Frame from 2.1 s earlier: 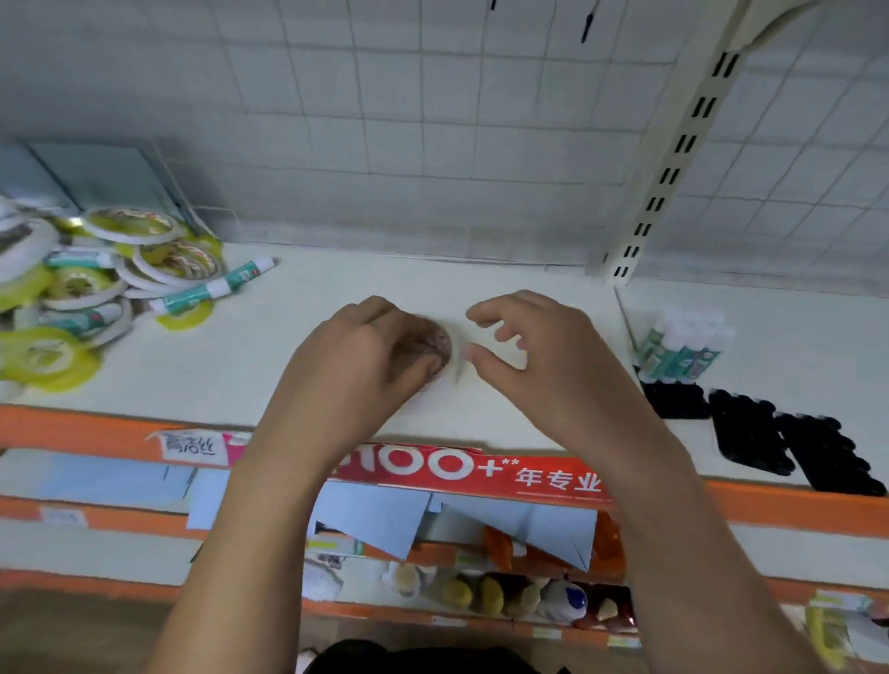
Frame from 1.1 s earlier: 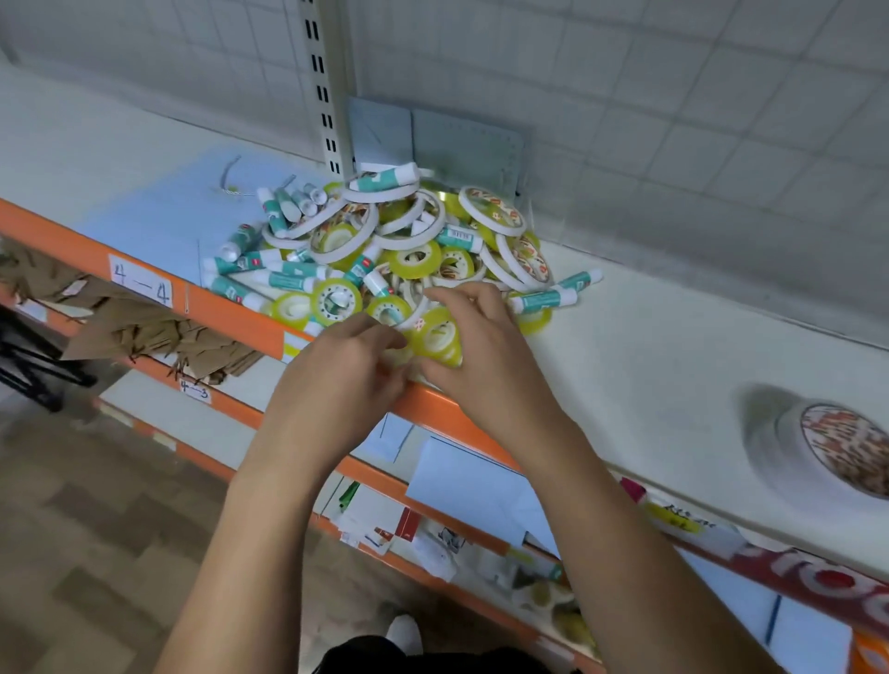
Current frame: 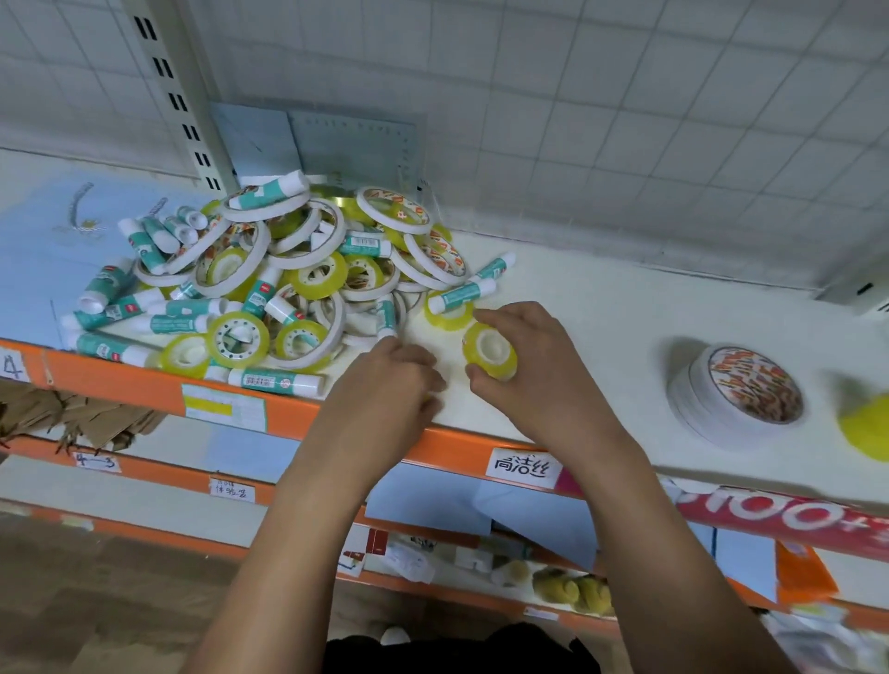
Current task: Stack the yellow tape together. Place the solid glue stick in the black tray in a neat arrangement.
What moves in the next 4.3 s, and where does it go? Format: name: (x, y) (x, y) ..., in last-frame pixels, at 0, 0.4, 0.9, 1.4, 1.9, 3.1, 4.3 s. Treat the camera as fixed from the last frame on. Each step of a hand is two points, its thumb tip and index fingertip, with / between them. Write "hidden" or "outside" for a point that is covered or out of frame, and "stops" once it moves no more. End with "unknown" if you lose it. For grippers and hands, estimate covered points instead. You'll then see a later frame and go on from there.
yellow tape roll: (490, 350) (556, 353) (644, 343) (887, 357) outside outside outside
yellow tape roll: (438, 358) (487, 351) (540, 349) (827, 335) outside outside hidden
left hand: (440, 393)/(453, 368) (492, 378)/(500, 339) (541, 362)/(544, 339) (836, 347)/(843, 320) outside outside (421, 371)/(408, 351)
right hand: (471, 369)/(474, 311) (540, 372)/(544, 315) (633, 362)/(635, 301) (871, 372)/(875, 308) outside outside (439, 369)/(427, 359)

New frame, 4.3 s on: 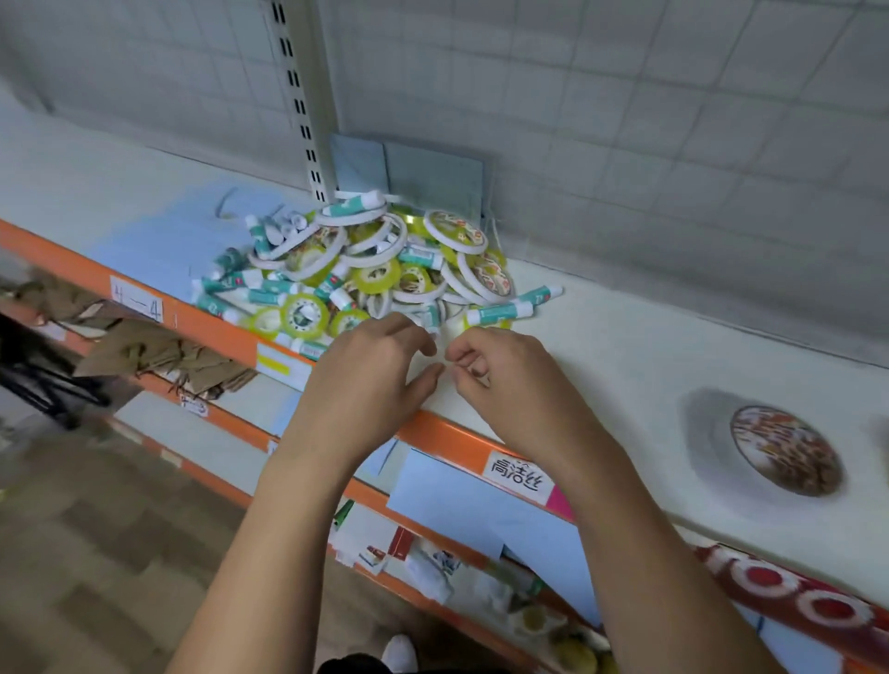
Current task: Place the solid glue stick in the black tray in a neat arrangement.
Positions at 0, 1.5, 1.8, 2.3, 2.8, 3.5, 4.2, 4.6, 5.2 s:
green and white glue stick: (500, 314) (620, 346) (793, 431) outside outside outside outside outside outside
green and white glue stick: (432, 318) (552, 321) (714, 384) outside outside outside outside outside outside
left hand: (437, 363)/(432, 347) (558, 331)/(567, 306) (721, 396)/(762, 367) outside outside outside outside outside outside
right hand: (454, 366)/(447, 356) (605, 356)/(614, 335) (781, 434)/(790, 417) outside outside outside outside outside outside

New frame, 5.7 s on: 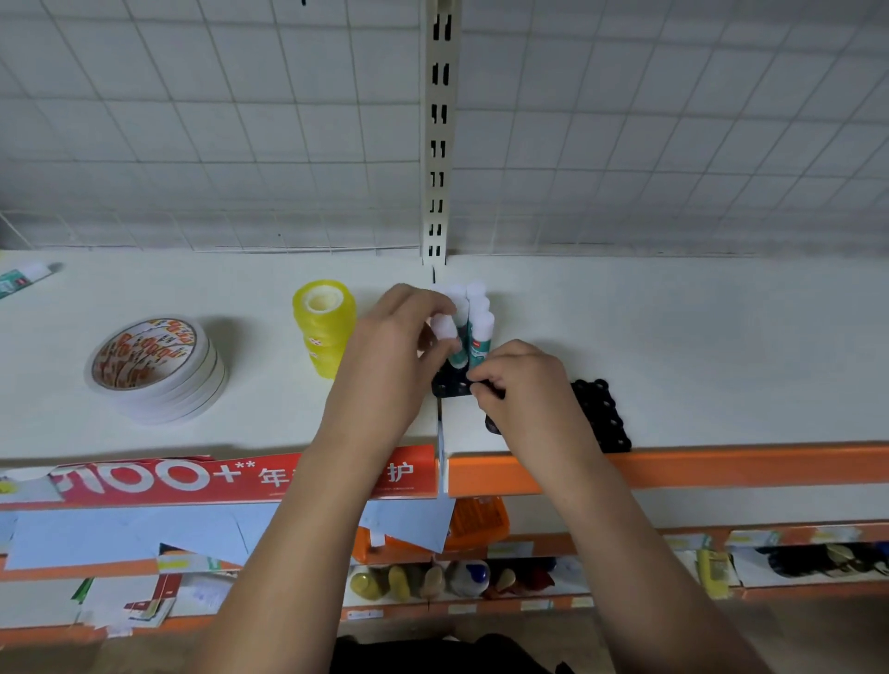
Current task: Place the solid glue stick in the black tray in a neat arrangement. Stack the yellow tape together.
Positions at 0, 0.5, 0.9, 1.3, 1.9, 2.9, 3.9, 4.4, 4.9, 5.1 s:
yellow tape roll: outside outside outside outside outside outside outside (281, 432) (303, 307) (315, 283)
yellow tape roll: hidden hidden hidden outside outside outside outside (180, 419) (201, 312) (228, 278)
left hand: (450, 343)/(453, 316) (452, 346)/(460, 322) (432, 336)/(445, 298) (84, 415)/(101, 388) outside outside outside (183, 449)/(216, 390) (206, 337)/(230, 287) (233, 303)/(254, 253)
right hand: (479, 378)/(466, 373) (474, 387)/(464, 378) (457, 387)/(441, 385) (160, 422)/(137, 412) outside outside outside (241, 455)/(266, 419) (269, 334)/(285, 297) (288, 308)/(302, 265)

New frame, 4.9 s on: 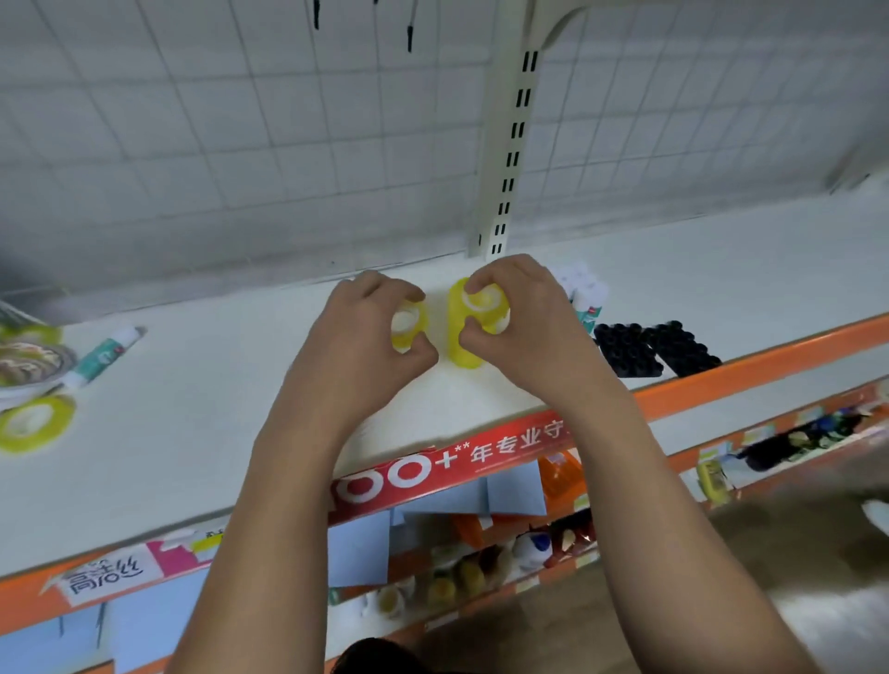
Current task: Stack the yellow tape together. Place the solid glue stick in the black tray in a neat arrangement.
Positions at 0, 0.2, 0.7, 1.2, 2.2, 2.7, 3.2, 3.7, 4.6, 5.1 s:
yellow tape roll: (483, 302) (472, 283) (472, 303) stops
yellow tape roll: (406, 322) (412, 290) (463, 272) (474, 281) stops
left hand: (420, 341)/(421, 297) (427, 309)/(426, 265) (481, 288)/(469, 246) (482, 309)/(465, 283) (417, 313)/(409, 292) (118, 435)/(113, 417) outside outside outside outside
right hand: (468, 328)/(470, 296) (461, 307)/(461, 269) (477, 321)/(489, 269) (475, 326)/(483, 301) (470, 302)/(461, 272) (143, 409)/(126, 398) outside outside outside outside

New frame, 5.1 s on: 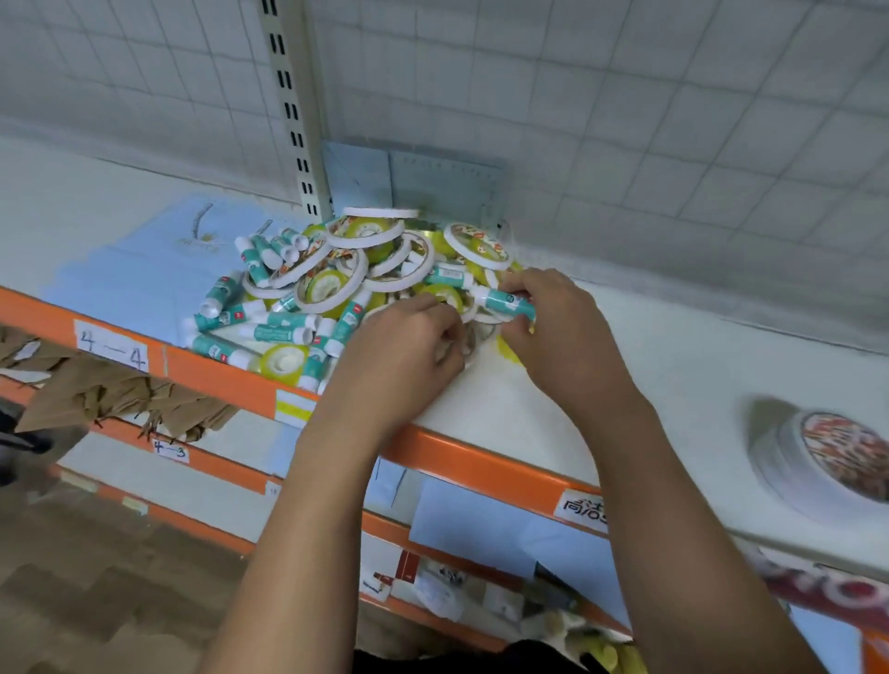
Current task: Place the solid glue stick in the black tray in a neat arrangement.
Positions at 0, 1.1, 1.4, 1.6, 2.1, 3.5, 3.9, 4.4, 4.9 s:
green and white glue stick: (503, 302) (745, 341) outside outside outside outside outside stops
green and white glue stick: hidden (677, 342) outside outside outside outside outside outside outside
left hand: (457, 340)/(458, 337) (661, 349)/(670, 331) outside outside outside outside outside outside outside
right hand: (518, 319)/(502, 284) (747, 365)/(738, 329) outside outside outside outside outside outside outside

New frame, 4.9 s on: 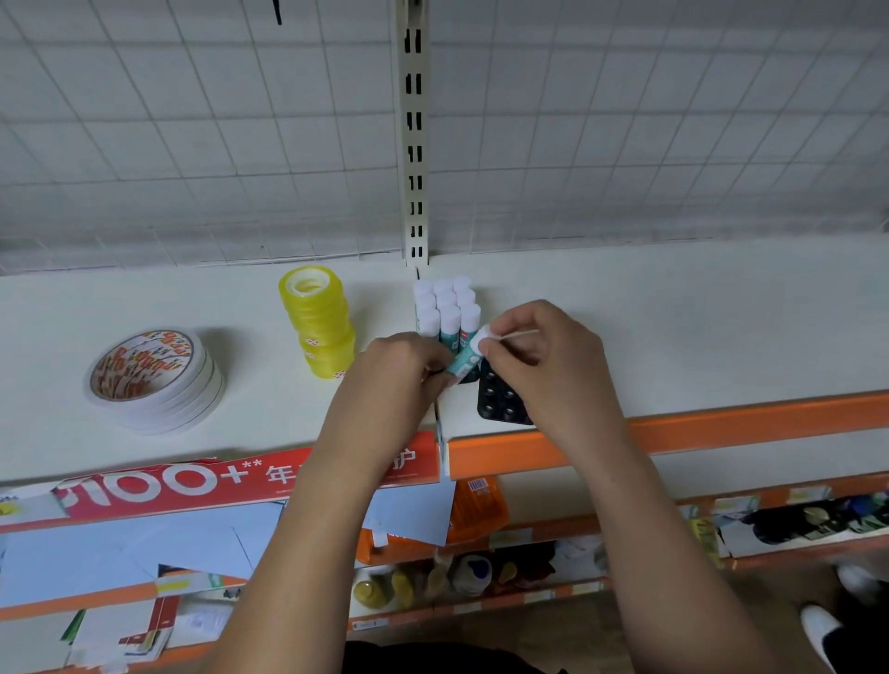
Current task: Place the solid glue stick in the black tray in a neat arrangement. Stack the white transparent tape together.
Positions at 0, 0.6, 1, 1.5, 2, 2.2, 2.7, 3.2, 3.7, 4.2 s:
left hand: (451, 376)/(455, 366) (448, 372)/(457, 372) (447, 376)/(457, 373) (266, 406)/(256, 417) outside outside outside outside outside outside
right hand: (484, 341)/(495, 332) (479, 338)/(479, 329) (473, 341)/(471, 327) (277, 383)/(271, 379) outside outside outside outside outside outside

